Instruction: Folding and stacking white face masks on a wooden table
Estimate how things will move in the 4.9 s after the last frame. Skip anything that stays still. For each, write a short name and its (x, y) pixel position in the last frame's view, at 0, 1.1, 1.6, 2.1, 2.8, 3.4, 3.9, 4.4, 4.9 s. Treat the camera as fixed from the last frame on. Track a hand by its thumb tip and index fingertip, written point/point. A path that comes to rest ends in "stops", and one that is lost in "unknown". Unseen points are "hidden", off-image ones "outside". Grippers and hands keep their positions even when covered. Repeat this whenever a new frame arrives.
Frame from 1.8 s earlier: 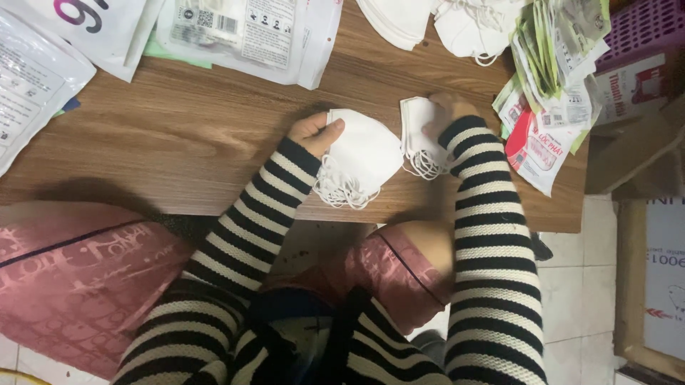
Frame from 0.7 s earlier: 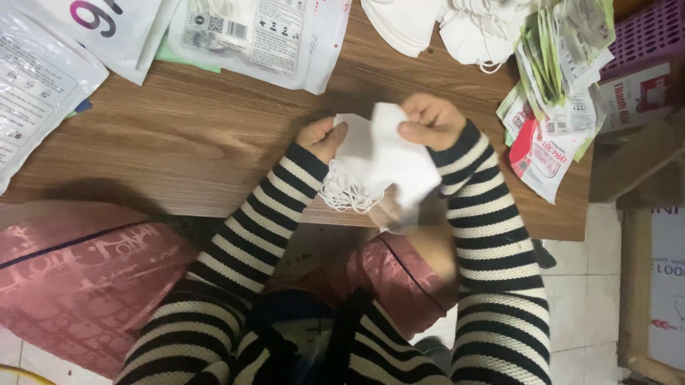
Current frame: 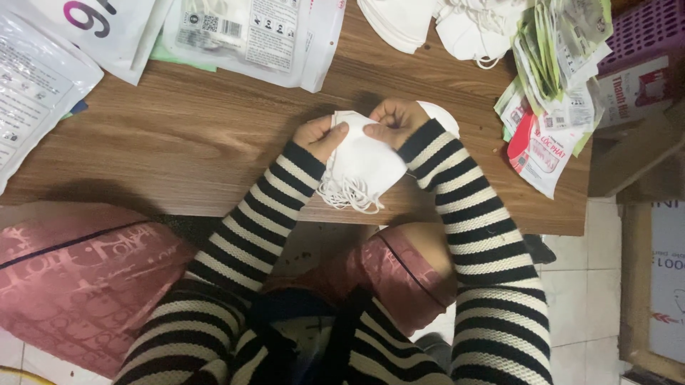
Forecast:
stack of white face masks: (359, 163) (360, 162) (349, 165) (356, 163) (361, 162) (355, 166) (367, 164) (375, 163) (383, 166)
white face mask: hidden (426, 124) (381, 154) (370, 155) hidden hidden hidden hidden hidden
white face mask: hidden hidden hidden hidden (419, 125) (402, 133) (372, 151) hidden hidden
white face mask: hidden hidden hidden hidden hidden hidden (426, 106) (418, 127) (421, 121)
left hand: (349, 121)/(356, 129) (343, 124)/(349, 130) (335, 119)/(343, 127) (350, 126)/(354, 131) (347, 122)/(353, 124) (346, 122)/(353, 128) (346, 116)/(356, 124) (350, 122)/(355, 126) (354, 134)/(350, 99)
right hand: (365, 131)/(372, 125) (447, 96)/(450, 94) (378, 130)/(383, 126) (362, 132)/(368, 126) (418, 126)/(434, 109) (405, 119)/(412, 115) (367, 138)/(376, 136) (430, 125)/(438, 115) (432, 122)/(440, 115)

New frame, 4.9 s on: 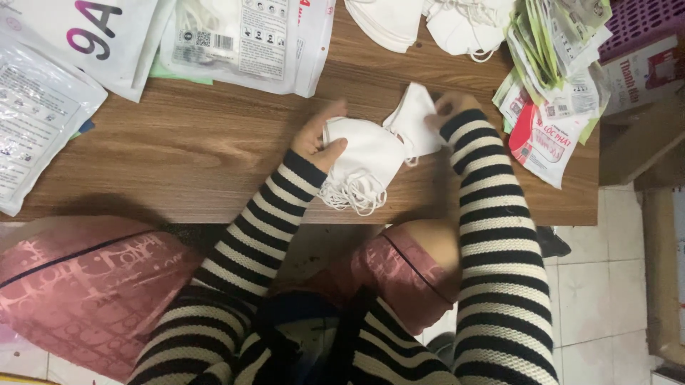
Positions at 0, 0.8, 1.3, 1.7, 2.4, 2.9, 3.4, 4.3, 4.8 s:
stack of white face masks: (361, 164) (351, 186) (351, 186) (351, 186) (351, 186) (342, 193) (363, 160) (428, 132) (428, 132)
small stack of white face masks: hidden hidden hidden hidden (334, 156) (318, 133) (291, 121) (340, 158) (342, 155)
white face mask: (415, 120) (371, 155) (338, 129) (307, 121) hidden hidden hidden hidden hidden
white face mask: hidden (418, 99) (414, 124) (418, 103) (336, 155) hidden hidden hidden hidden
white face mask: hidden hidden hidden hidden hidden hidden hidden (438, 106) (407, 131)
left hand: (344, 137)/(338, 103) (349, 129)/(349, 129) (317, 118)/(325, 111) (270, 105)/(279, 93) (309, 129)/(321, 121) (300, 120)/(305, 101) (263, 110)/(269, 88) (324, 130)/(328, 128) (328, 126)/(335, 120)
right hand: (426, 121)/(434, 113) (374, 152)/(375, 117) (414, 127)/(439, 109) (434, 107)/(438, 103) (341, 146)/(350, 120) (340, 140)/(355, 115) (366, 159)/(376, 127) (429, 114)/(448, 96) (411, 129)/(415, 114)

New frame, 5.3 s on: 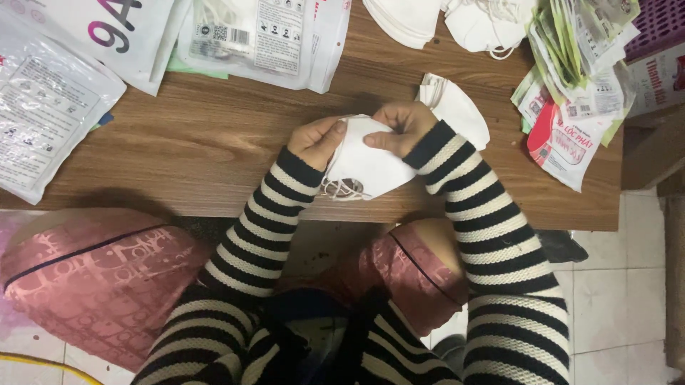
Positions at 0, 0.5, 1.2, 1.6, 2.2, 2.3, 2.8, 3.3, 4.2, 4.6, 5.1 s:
small stack of white face masks: (348, 156) (361, 154) (362, 153) (362, 154) (347, 150) (349, 156) (365, 167) (364, 153) (359, 153) (358, 152) (348, 143)
white face mask: hidden hidden (448, 119) (447, 116) (383, 165) (377, 165) (374, 169) hidden hidden hidden hidden
white face mask: hidden hidden hidden hidden hidden hidden hidden hidden (449, 114) (450, 120) (405, 142)
left hand: (345, 128)/(358, 122) (346, 127)/(353, 119) (334, 128)/(341, 125) (342, 124)/(349, 119) (344, 125)/(351, 118) (347, 131)/(356, 122) (355, 138)/(361, 124) (347, 126)/(351, 112) (342, 125)/(347, 112) (341, 123)/(347, 111) (331, 118)/(335, 105)
right hand: (364, 139)/(371, 135) (373, 113)/(381, 109) (446, 111)/(463, 96) (450, 112)/(460, 105) (383, 144)/(384, 135) (372, 144)/(376, 139) (359, 141)/(368, 134) (440, 112)/(457, 100) (443, 116)/(466, 96) (450, 101)/(462, 98) (418, 124)/(426, 115)

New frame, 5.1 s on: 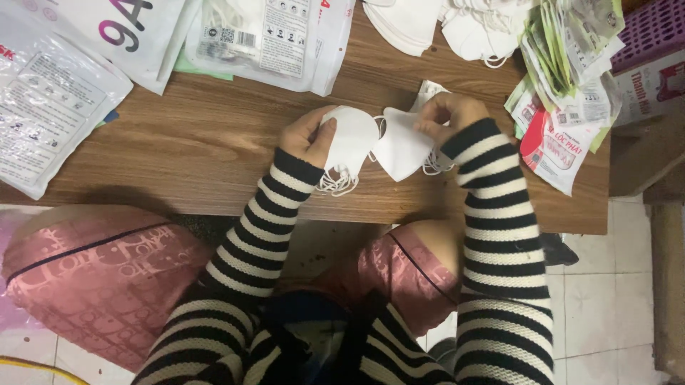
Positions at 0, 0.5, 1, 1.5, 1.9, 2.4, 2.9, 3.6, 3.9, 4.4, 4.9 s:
small stack of white face masks: (349, 143) (341, 139) (345, 155) (355, 179) (357, 182) (358, 163) (355, 163) (340, 152) (343, 162) (358, 168) (357, 168)
white face mask: (402, 144) (402, 137) (377, 179) (364, 181) (364, 183) hidden hidden hidden hidden hidden hidden
white face mask: hidden hidden hidden hidden hidden hidden (442, 118) (392, 164) (378, 162) (372, 170) (370, 170)
left hand: (332, 118)/(337, 106) (325, 112)/(328, 99) (347, 129)/(352, 117) (351, 141)/(363, 136) (359, 139)/(365, 134) (345, 126)/(352, 125) (343, 124)/(350, 125) (337, 121)/(342, 115) (343, 126)/(351, 123) stops
right hand: (415, 126)/(423, 118) (424, 116)/(424, 111) (376, 167)/(362, 131) (352, 161)/(364, 116) (350, 150)/(365, 117) (445, 118)/(459, 102) (448, 114)/(459, 106) (390, 130)/(396, 117) (367, 133)/(373, 129) (360, 141)/(368, 134) (359, 143)/(366, 134)

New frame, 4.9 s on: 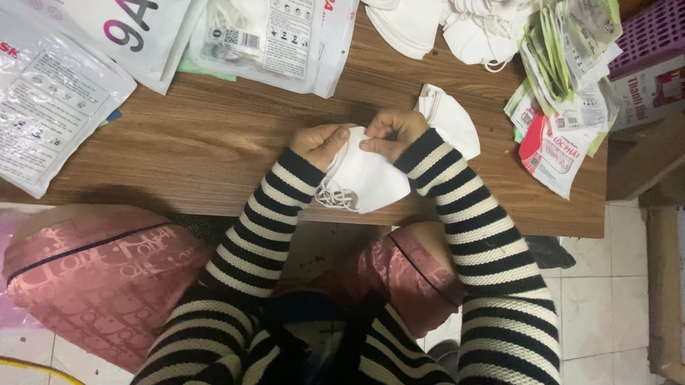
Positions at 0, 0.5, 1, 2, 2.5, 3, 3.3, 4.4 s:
white face mask: hidden hidden (442, 119) (379, 164) (372, 167) hidden hidden hidden
white face mask: hidden hidden hidden hidden hidden (441, 118) (445, 117) (374, 167)
right hand: (360, 146)/(367, 138) (415, 100)/(425, 93) (443, 117)/(457, 104) (367, 137)/(372, 133) (358, 143)/(365, 140) (448, 122)/(456, 116) (449, 120)/(460, 111) (363, 139)/(367, 136)

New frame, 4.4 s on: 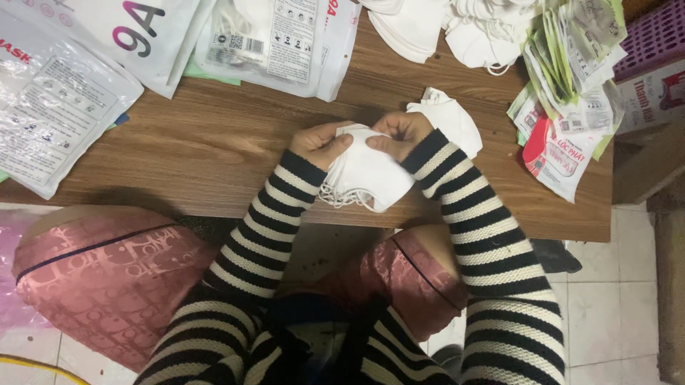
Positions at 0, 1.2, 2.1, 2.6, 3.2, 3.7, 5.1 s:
small stack of white face masks: (355, 169) (362, 166) (349, 156) (354, 159) (342, 131) (335, 123) (353, 140)
white face mask: hidden (437, 130) (406, 137) (368, 157) hidden hidden hidden
white face mask: hidden hidden hidden hidden hidden (423, 70) (364, 146)
left hand: (351, 137)/(353, 124) (353, 137)/(354, 124) (341, 128)/(340, 113) (341, 127)/(342, 116) (313, 111)/(308, 99) (297, 106)/(292, 91) (326, 119)/(331, 103)
right hand: (365, 144)/(370, 140) (440, 123)/(462, 106) (428, 88)/(434, 83) (367, 122)/(371, 119) (356, 175)/(372, 90) (419, 87)/(434, 71) (364, 128)/(377, 131)

